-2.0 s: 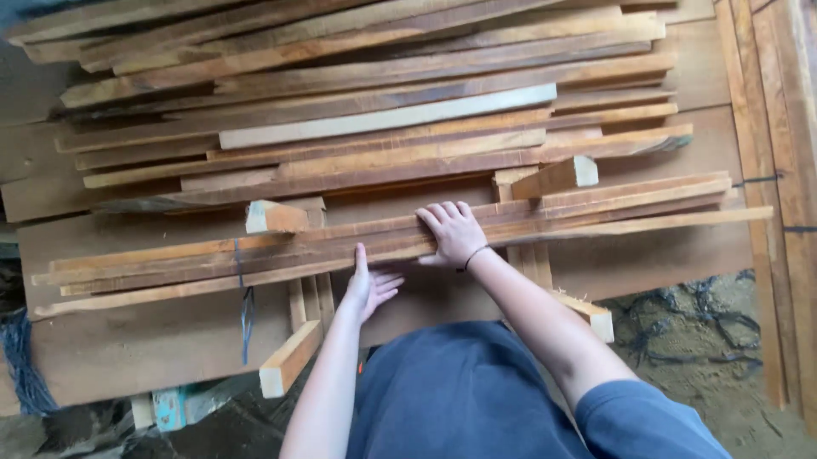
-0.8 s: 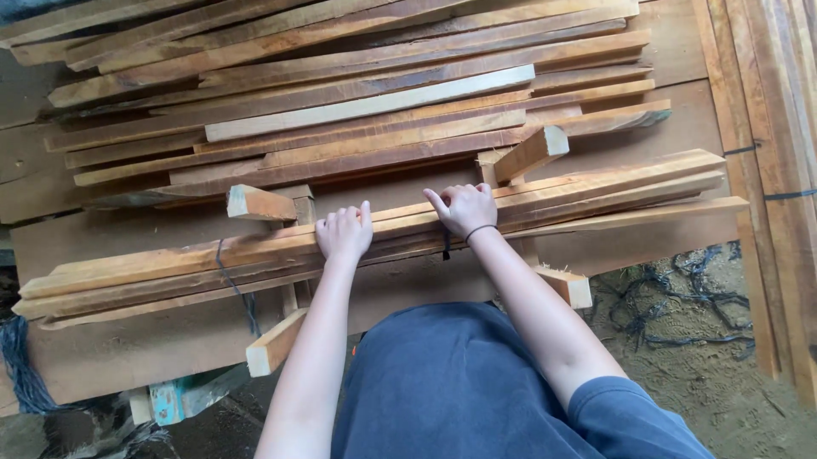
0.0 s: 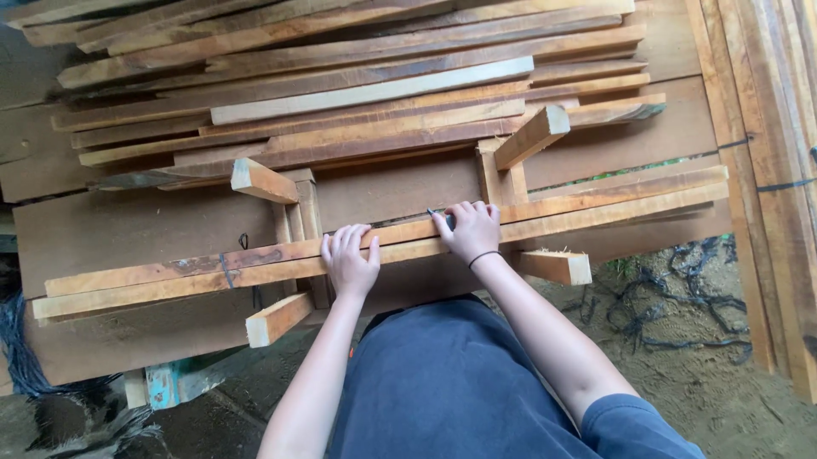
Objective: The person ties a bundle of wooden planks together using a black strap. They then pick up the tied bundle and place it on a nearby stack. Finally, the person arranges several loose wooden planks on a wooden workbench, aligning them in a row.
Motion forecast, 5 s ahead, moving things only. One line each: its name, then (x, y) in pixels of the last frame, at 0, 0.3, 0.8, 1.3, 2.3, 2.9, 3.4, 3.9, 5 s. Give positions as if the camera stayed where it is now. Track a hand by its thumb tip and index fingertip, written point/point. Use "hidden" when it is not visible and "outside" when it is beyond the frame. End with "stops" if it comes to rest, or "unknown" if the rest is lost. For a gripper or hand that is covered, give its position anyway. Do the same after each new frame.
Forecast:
tied bundle of wooden planks: (389, 242) (403, 249) (402, 255) (387, 211) (398, 222) (395, 229) (402, 218) (461, 204) (732, 127)
left hand: (375, 237)/(370, 228) (370, 259)/(386, 284) (350, 242)/(379, 265) (341, 213)/(360, 215) (328, 215)/(358, 240) (295, 257)/(320, 241) (296, 248)/(324, 234) (351, 214)/(376, 206) outside/(803, 20)
right hand: (433, 215)/(445, 210) (396, 225)/(423, 236) (385, 245)/(418, 239) (405, 238)/(409, 172) (411, 188)/(416, 166) (414, 160)/(442, 182) (445, 150)/(471, 171) (632, 187)/(630, 201) outside

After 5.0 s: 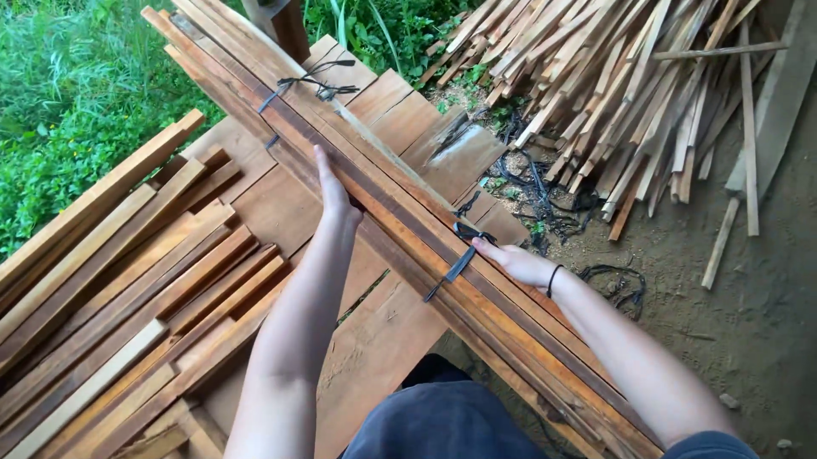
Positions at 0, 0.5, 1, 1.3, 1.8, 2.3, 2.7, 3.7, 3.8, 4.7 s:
tied bundle of wooden planks: (402, 219) (416, 210) (416, 204) (417, 184) (397, 146) stops
wooden stand with two posts: (192, 433) (192, 433) (192, 433) (192, 433) (192, 433) (192, 433) outside (260, 435) (262, 431) (303, 433)
left hand: (311, 148)/(338, 159) (355, 120)/(355, 150) (380, 157)/(350, 140) (360, 169)/(341, 161) (202, 275)/(194, 264) outside outside outside outside outside
right hand: (479, 240)/(482, 260) (486, 222)/(484, 246) (478, 244)/(497, 228) (476, 218)/(491, 224) (444, 215)/(467, 183) outside/(124, 426) outside/(113, 450) (72, 446)/(109, 418) (75, 443)/(113, 417) outside/(49, 423)

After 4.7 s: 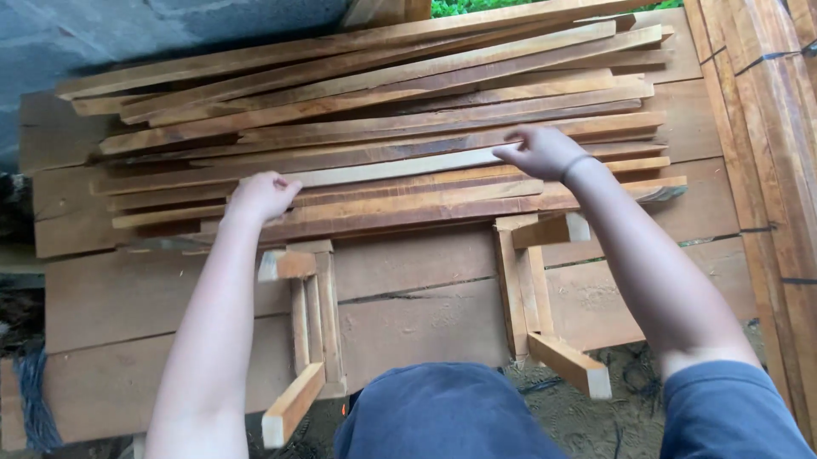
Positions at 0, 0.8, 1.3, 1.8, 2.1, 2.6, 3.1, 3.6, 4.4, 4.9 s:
pale wooden plank with bark edge: hidden hidden hidden hidden hidden (382, 81) (382, 81) (382, 81) (383, 82) (386, 99)
long thin orange-brown plank: hidden hidden hidden hidden (371, 70) (371, 70) (371, 70) (371, 70) (374, 72) (377, 86)
long tan wooden plank: (383, 93) (383, 93) (383, 93) (383, 93) (383, 93) (376, 143) (381, 131) stops
wide plank with tapered end: hidden hidden (381, 24) (386, 27) (389, 32) (405, 109) (408, 180) (414, 195) stops
long golden wooden plank: (364, 41) (381, 60) (380, 56) (394, 110) stops
left hand: (295, 186)/(285, 190) (322, 28)/(303, 60) (324, 35)/(304, 51) (334, 19)/(309, 38) (320, 39)/(307, 65) (355, 135)/(322, 116) (364, 191)/(338, 185) (350, 183)/(333, 165) (350, 87)/(323, 79) (353, 111)/(329, 101)
right hand: (495, 153)/(506, 142) (411, 18)/(437, 31) (408, 27)/(440, 35) (405, 23)/(433, 44) (409, 34)/(438, 46) (421, 127)/(445, 101) (425, 194)/(444, 166) (433, 175)/(450, 164) (417, 75)/(437, 61) (418, 90)/(447, 84)

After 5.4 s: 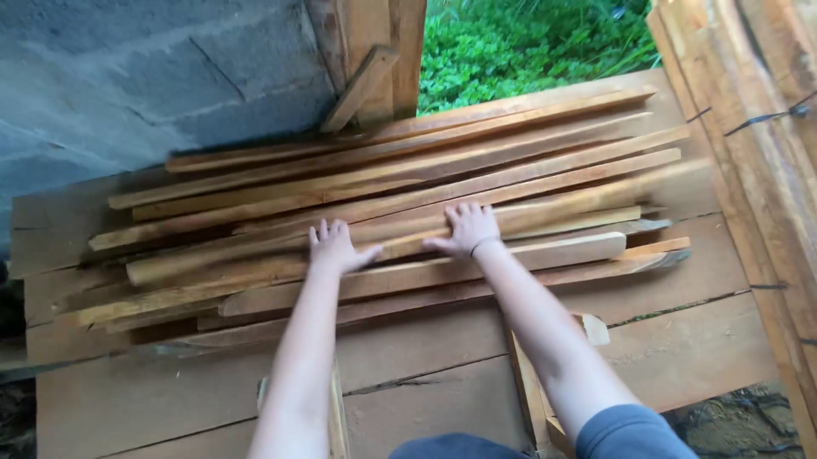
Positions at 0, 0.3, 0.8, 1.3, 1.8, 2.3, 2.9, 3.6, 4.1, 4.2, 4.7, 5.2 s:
pale wooden plank with bark edge: (406, 227) (404, 238) (402, 245) (406, 324) (421, 366) (419, 340) (423, 338) (421, 345) (422, 358) (420, 357) (422, 368) (424, 375)
long thin orange-brown plank: (402, 246) (407, 255) (409, 262) (408, 275) stops
left hand: (382, 248)/(345, 226) (384, 262)/(354, 244) (370, 259)/(351, 246) (348, 349)/(326, 325) (360, 378)/(358, 357) (371, 357)/(378, 342) (387, 349)/(385, 337) (386, 357)/(379, 341) (398, 363)/(383, 346) (396, 362)/(382, 345) (394, 379)/(387, 361) (401, 391)/(387, 364)
right hand: (429, 241)/(449, 211) (433, 254)/(454, 232) (448, 249)/(458, 225) (467, 318)/(477, 283) (485, 362)/(484, 335) (463, 342)/(462, 324) (467, 337)/(469, 322) (457, 351)/(465, 332) (446, 366)/(460, 339) (448, 360)/(460, 337) (462, 373)/(467, 352) (462, 380)/(464, 355)

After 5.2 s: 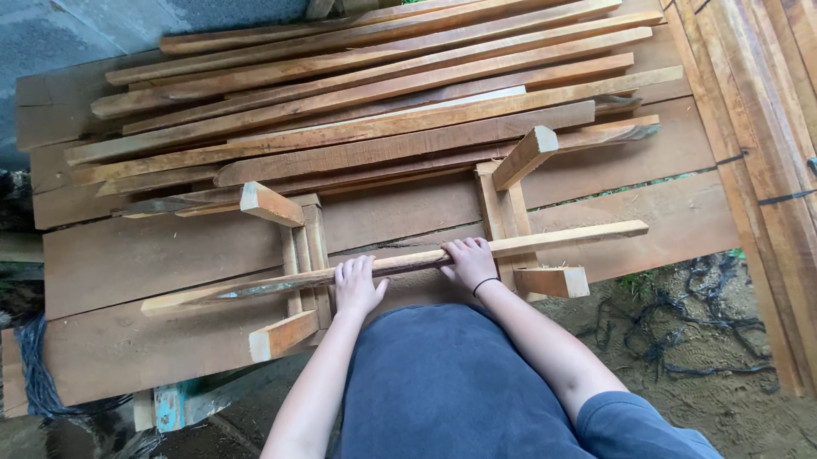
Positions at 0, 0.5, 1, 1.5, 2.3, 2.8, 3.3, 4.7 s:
pale wooden plank with bark edge: (406, 263) (405, 279) stops
long thin orange-brown plank: (383, 126) (383, 126) (383, 126) (383, 126) (379, 108) (378, 111) (387, 185) (395, 223)
left hand: (385, 282)/(372, 258) (386, 291)/(378, 277) (387, 297)/(379, 285) (377, 250)/(370, 244) (343, 156)/(327, 140) (326, 155)/(314, 142) (334, 223)/(332, 204) (375, 242)/(362, 231)
right hand: (443, 270)/(444, 246) (442, 283)/(444, 258) (446, 285)/(446, 270) (430, 229)/(432, 221) (424, 143)/(435, 118) (425, 137)/(435, 116) (449, 203)/(453, 174) (425, 226)/(440, 219)

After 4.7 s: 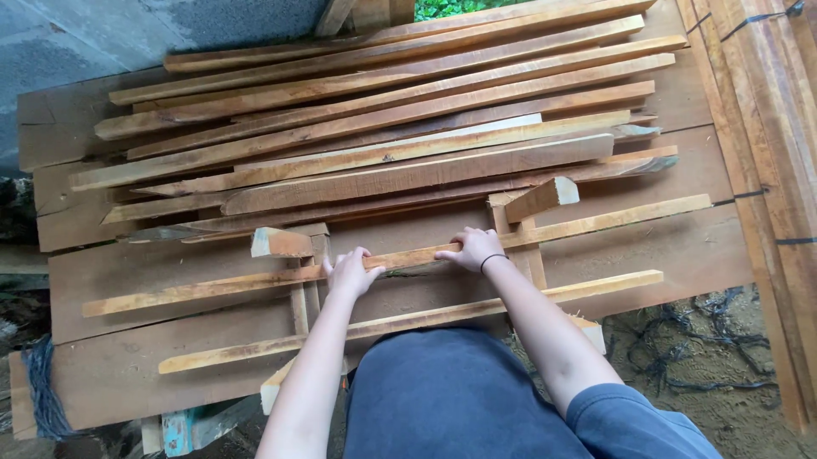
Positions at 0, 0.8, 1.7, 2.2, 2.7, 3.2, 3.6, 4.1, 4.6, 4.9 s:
long thin orange-brown plank: (406, 258) (410, 269) (410, 290) (414, 295) (417, 306) (414, 304) (416, 293) stops
long tan wooden plank: (377, 117) (377, 117) (377, 117) (377, 117) (377, 117) (377, 117) (377, 117) (379, 99) (391, 96) (391, 92)
left hand: (384, 270)/(370, 257) (390, 278)/(373, 268) (385, 294)/(371, 281) (388, 301)/(371, 290) (385, 326)/(371, 302) (384, 328)/(371, 302) (402, 273)/(381, 276) (351, 132)/(344, 126) (338, 122)/(327, 109) (323, 126)/(319, 112)
right hand: (436, 256)/(451, 247) (445, 270)/(452, 253) (445, 277)/(457, 265) (450, 278)/(462, 275) (453, 314)/(462, 287) (454, 311)/(460, 285) (440, 249)/(446, 248) (431, 116)/(443, 94) (443, 90)/(450, 81) (448, 106)/(459, 89)

